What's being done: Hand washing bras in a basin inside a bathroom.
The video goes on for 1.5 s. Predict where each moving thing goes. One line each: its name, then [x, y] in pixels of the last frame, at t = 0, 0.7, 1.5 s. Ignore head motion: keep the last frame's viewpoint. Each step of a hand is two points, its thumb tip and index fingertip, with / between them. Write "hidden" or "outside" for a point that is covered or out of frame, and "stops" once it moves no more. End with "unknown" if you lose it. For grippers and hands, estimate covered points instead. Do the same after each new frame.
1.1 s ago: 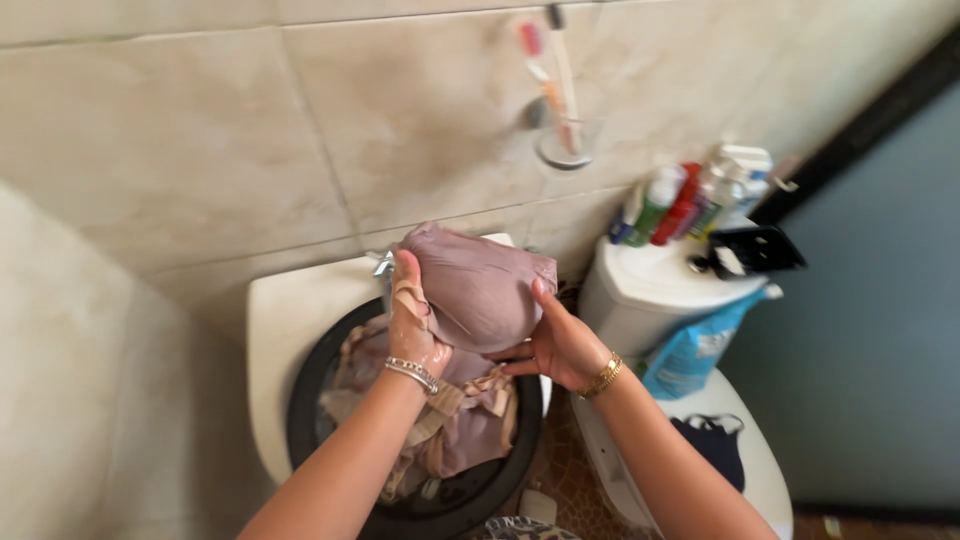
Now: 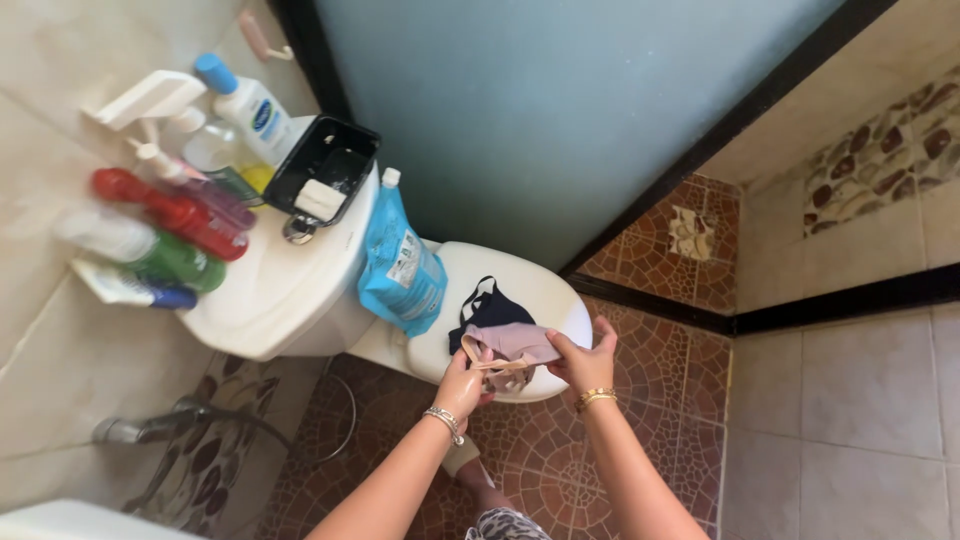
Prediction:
mauve padded bra: [510, 351] [508, 352] [494, 331]
left hand: [490, 350]/[488, 353] [455, 371]/[450, 375] [425, 399]/[435, 401]
right hand: [552, 333]/[589, 323] [523, 329]/[531, 337] [519, 338]/[530, 311]

